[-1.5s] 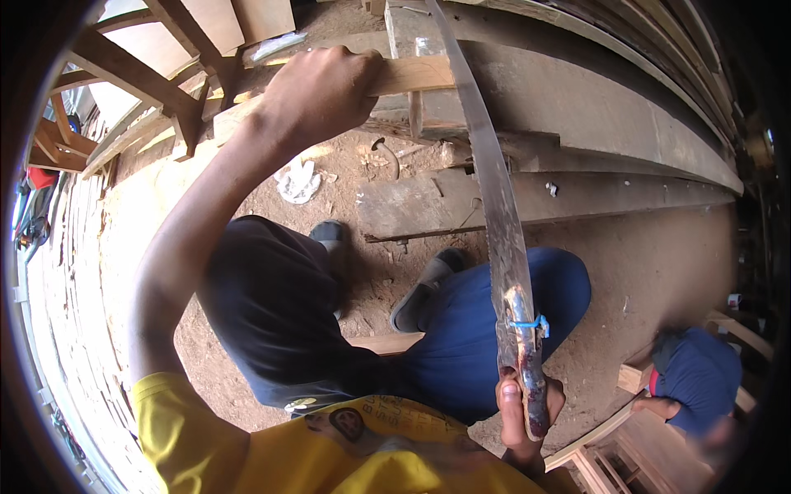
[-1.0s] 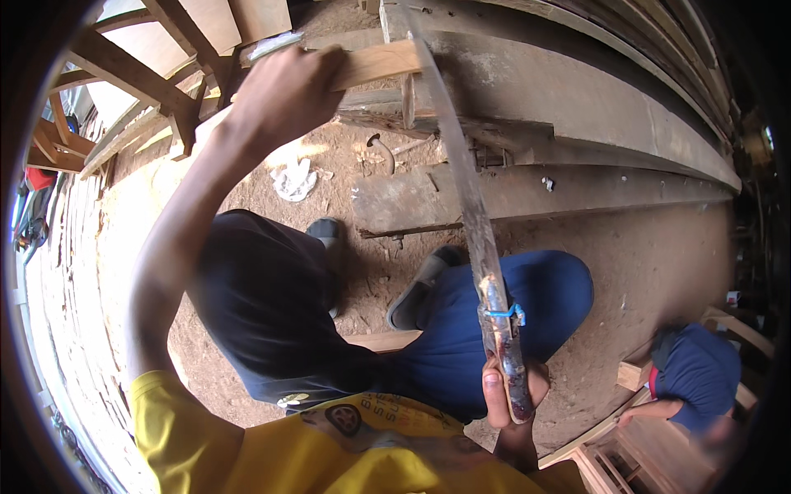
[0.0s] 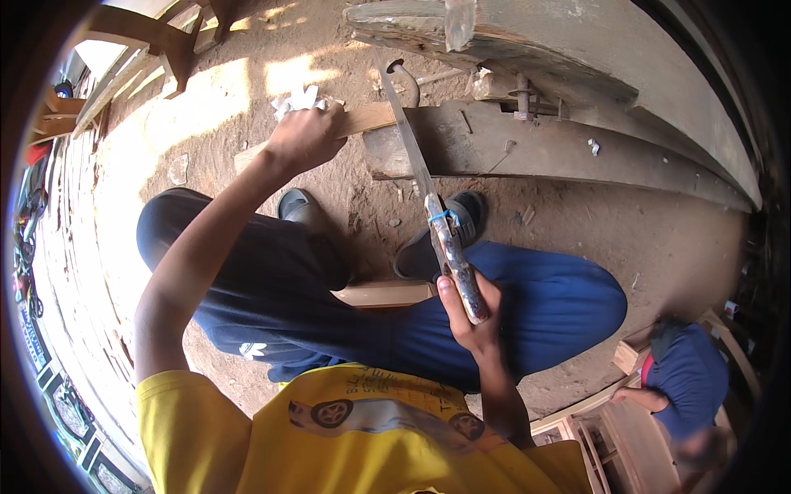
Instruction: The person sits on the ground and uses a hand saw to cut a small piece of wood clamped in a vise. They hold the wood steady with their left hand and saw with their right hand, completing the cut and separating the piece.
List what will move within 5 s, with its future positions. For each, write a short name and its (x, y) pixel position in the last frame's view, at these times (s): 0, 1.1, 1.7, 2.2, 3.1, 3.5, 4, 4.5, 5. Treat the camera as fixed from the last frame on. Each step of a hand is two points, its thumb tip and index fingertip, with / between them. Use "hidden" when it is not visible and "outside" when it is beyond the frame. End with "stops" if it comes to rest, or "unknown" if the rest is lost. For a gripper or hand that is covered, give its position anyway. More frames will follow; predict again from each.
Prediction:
hand saw with blue string: (431, 200) (427, 212) (429, 214) (438, 229) (426, 210) (431, 225) (436, 234) (426, 210) (425, 225)
light wooden slat: (319, 133) (328, 145) (327, 143) (329, 145) (323, 143) (334, 140) (332, 135) (322, 132) (322, 156)
left hand: (340, 132)/(330, 119) (396, 129)/(340, 159) (394, 128)/(336, 153) (404, 128)/(349, 154) (391, 127)/(335, 151) (395, 123)/(338, 147) (377, 116)/(346, 139) (358, 99)/(341, 124) (360, 120)/(340, 150)
right hand: (443, 280)/(444, 285) (433, 300)/(435, 301) (436, 302)/(439, 307) (446, 323)/(444, 329) (433, 303)/(437, 312) (436, 316)/(438, 319) (443, 322)/(444, 323) (432, 299)/(435, 304) (435, 309)/(437, 313)

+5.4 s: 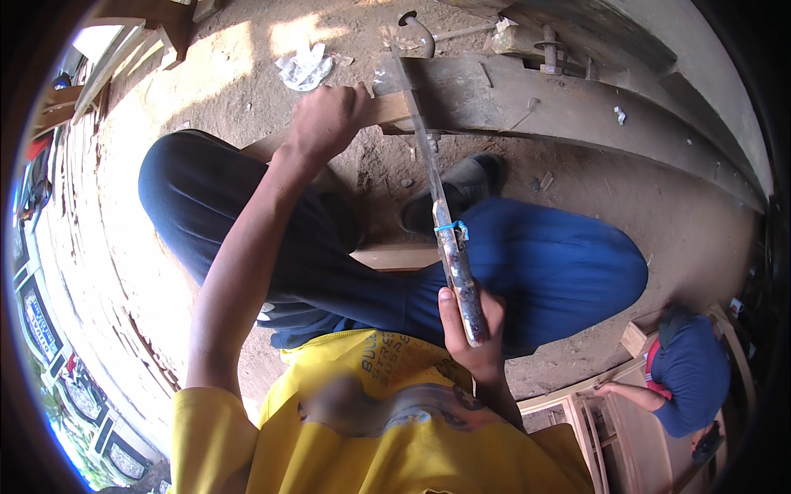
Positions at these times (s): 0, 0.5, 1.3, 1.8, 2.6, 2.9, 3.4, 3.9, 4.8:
hand saw with blue string: (439, 200) (444, 216) (447, 198) (452, 205) (463, 230) (461, 222) (471, 226) (457, 202) (453, 222)
light wooden slat: (329, 127) (336, 121) (337, 114) (333, 111) (332, 111) (333, 109) (334, 106) (334, 102) (330, 112)
left hand: (367, 92)/(345, 113) (367, 86)/(354, 96) (372, 90)/(361, 86) (362, 87)/(358, 83) (357, 86)/(353, 85) (358, 85)/(356, 86) (369, 82)/(358, 82) (366, 81)/(360, 80) (362, 89)/(355, 87)
right hand: (444, 291)/(446, 300) (449, 310)/(454, 316) (454, 292)/(459, 302) (461, 297)/(465, 304) (471, 318)/(475, 326) (470, 315)/(470, 310) (485, 321)/(485, 320) (466, 296)/(465, 286) (465, 310)/(464, 311)

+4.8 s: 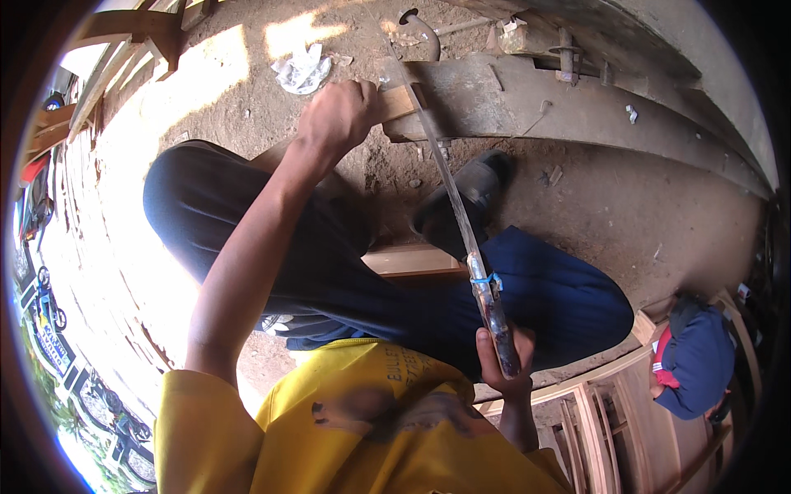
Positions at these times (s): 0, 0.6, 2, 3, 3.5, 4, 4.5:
hand saw with blue string: (466, 232) (454, 223) (455, 196) (457, 228) (480, 181) (503, 178) (508, 166)
light wooden slat: (334, 121) (338, 128) (334, 122) (328, 115) (329, 101) (373, 82) (384, 89)
left hand: (366, 96)/(358, 93) (409, 107)/(346, 141) (416, 99)/(356, 135) (406, 89)/(344, 127) (412, 82)/(363, 63) (447, 86)/(423, 52) (464, 91)/(433, 47)
right hand: (480, 320)/(478, 321) (468, 318)/(470, 322) (464, 294)/(470, 307) (467, 317)/(470, 324) (493, 271)/(496, 276) (501, 260)/(505, 267) (506, 254)/(508, 260)

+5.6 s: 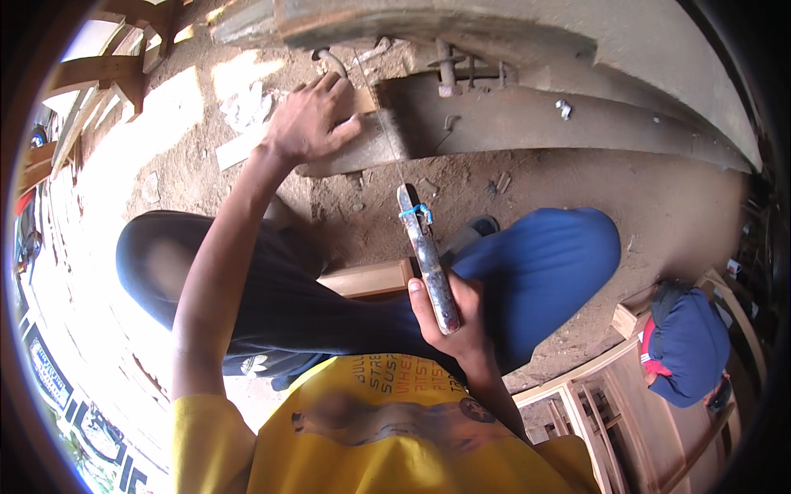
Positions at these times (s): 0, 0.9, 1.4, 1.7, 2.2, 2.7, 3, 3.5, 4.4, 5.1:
hand saw with blue string: (407, 195) (415, 201) (414, 196) (406, 190) (415, 220) (409, 191) (407, 180) (416, 216) (405, 199) (410, 198)
left hand: (364, 124)/(339, 92) (377, 116)/(352, 83) (375, 116)/(352, 88) (375, 114)/(349, 88) (374, 118)/(350, 87) (374, 111)/(355, 73) (375, 116)/(357, 81) (372, 117)/(359, 79) (369, 185)/(348, 82) (371, 167)/(350, 87)
right hand: (414, 286)/(421, 293) (420, 293)/(426, 303) (419, 291)/(427, 306) (411, 280)/(421, 298) (416, 305)/(425, 320) (411, 280)/(419, 298) (408, 276)/(415, 289) (420, 301)/(425, 311) (409, 282)/(415, 296) (412, 286)/(417, 300)

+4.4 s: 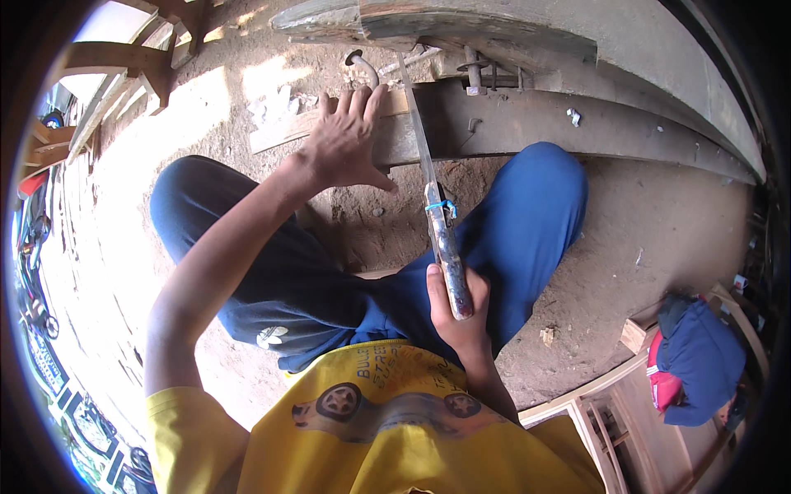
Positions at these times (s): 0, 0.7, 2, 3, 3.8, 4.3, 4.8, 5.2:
hand saw with blue string: (431, 188) (435, 187) (441, 197) (445, 219) (443, 205) (438, 198) (425, 216) (393, 224)
light wooden slat: (329, 119) (331, 114) (334, 109) (338, 111) (336, 105) (336, 141) (319, 142) (295, 163)
left hand: (394, 180)/(378, 82) (396, 164)/(378, 88) (402, 156)/(382, 88) (404, 157)/(386, 86) (409, 157)/(385, 87) (395, 129)/(388, 103) (332, 106)/(316, 112) (343, 145)/(302, 178)
right hand: (434, 267)/(438, 281) (436, 271)/(440, 286) (442, 284)/(444, 295) (445, 306)/(448, 321) (445, 300)/(444, 306) (445, 286)/(444, 295) (433, 307)/(434, 313) (412, 314)/(416, 321)

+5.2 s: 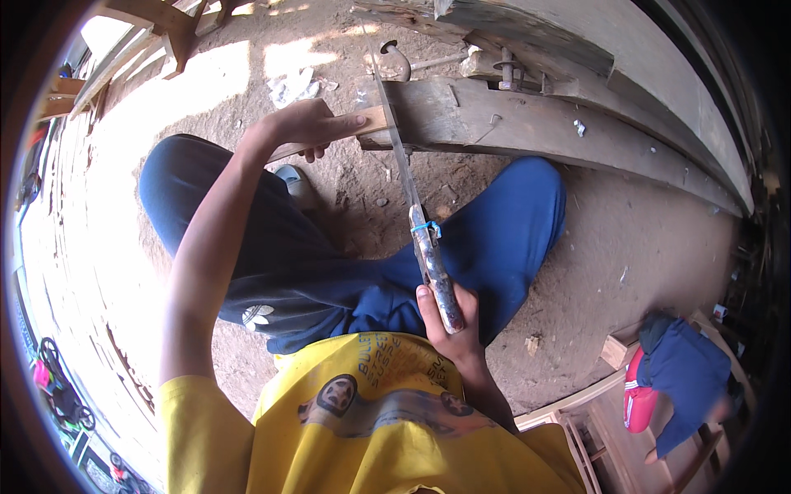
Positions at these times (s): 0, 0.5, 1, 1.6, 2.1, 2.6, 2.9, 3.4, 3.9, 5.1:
hand saw with blue string: (412, 200) (426, 223) (416, 192) (447, 233) (441, 207) (442, 213) (441, 209) (442, 206) (440, 207) (452, 257)
light wooden slat: (316, 133) (315, 137) (312, 134) (315, 127) (309, 116) (320, 126) (318, 129) (311, 134) (314, 135) (315, 143)
left hand: (369, 123)/(318, 151) (375, 117)/(321, 150) (372, 117)/(318, 151) (375, 102)/(324, 136) (368, 91)/(318, 129) (372, 136)/(329, 129) (365, 135)/(334, 111) (365, 132)/(344, 114) (366, 131)/(332, 134) (366, 132)/(336, 140)
right hand: (422, 290)/(425, 299) (441, 307)/(448, 321) (429, 279)/(439, 296) (465, 315)/(467, 322) (461, 298)/(466, 309) (466, 306)/(470, 314) (466, 304)/(468, 309) (462, 304)/(464, 309) (460, 305)/(464, 312) (477, 360)/(476, 357)

